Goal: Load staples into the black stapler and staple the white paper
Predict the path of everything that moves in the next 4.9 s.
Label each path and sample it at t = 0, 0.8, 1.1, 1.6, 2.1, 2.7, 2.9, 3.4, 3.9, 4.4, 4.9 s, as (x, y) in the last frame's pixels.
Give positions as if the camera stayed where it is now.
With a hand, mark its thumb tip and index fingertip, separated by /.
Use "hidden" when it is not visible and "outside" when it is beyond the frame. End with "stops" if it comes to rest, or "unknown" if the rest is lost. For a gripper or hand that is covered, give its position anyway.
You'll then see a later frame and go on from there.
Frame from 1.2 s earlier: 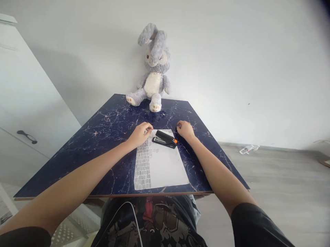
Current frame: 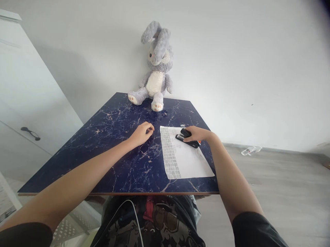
black stapler: (188, 137) (183, 138) (157, 132) (131, 129) (140, 132) (166, 136) (164, 135) stops
white paper with printed pattern: (185, 153) (179, 153) (148, 146) (121, 146) (126, 147) (155, 151) (154, 150) (160, 148) stops
left hand: (152, 131)/(154, 132) (134, 117)/(135, 118) (107, 113)/(107, 113) (103, 113)/(101, 112) (108, 112)/(108, 112) (150, 142)/(153, 135) (150, 141)/(152, 133) (147, 146)/(152, 128) (148, 147)/(152, 128) (148, 146)/(152, 128) (148, 123)/(153, 122)
right hand: (183, 140)/(188, 137) (173, 130)/(171, 124) (152, 123)/(149, 118) (127, 121)/(122, 118) (142, 132)/(135, 129) (168, 130)/(163, 129) (167, 135)/(166, 131) (169, 134)/(167, 130) (166, 135)/(162, 130) (174, 135)/(165, 132) (173, 135)/(165, 133)

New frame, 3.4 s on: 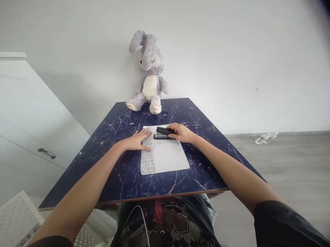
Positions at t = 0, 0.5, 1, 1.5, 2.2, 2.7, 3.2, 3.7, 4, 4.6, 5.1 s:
black stapler: (164, 133) (163, 135) (164, 136) (164, 135) (164, 136) (163, 135) (162, 128) (161, 126) (165, 130) (163, 134) (164, 134)
left hand: (150, 150)/(152, 131) (151, 151)/(153, 131) (150, 150)/(153, 132) (147, 128)/(152, 125) (143, 122)/(153, 127) (142, 121)/(152, 126) (139, 119)/(150, 126) (147, 128)/(148, 127) (138, 122)/(137, 120) (160, 138)/(156, 126) (144, 126)/(144, 125)
right hand: (169, 135)/(167, 131) (166, 136)/(162, 132) (174, 135)/(165, 133) (173, 135)/(165, 135) (174, 136)/(165, 134) (167, 141)/(165, 137) (168, 131)/(164, 125) (170, 130)/(165, 124) (167, 133)/(167, 129) (165, 135)/(163, 130) (174, 124)/(173, 124)

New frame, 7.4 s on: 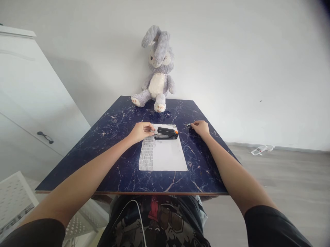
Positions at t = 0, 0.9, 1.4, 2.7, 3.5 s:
right hand: (192, 125)/(192, 127) (192, 125)/(191, 126) (192, 125)/(191, 126) (172, 136)/(171, 133) (172, 135)/(171, 133)

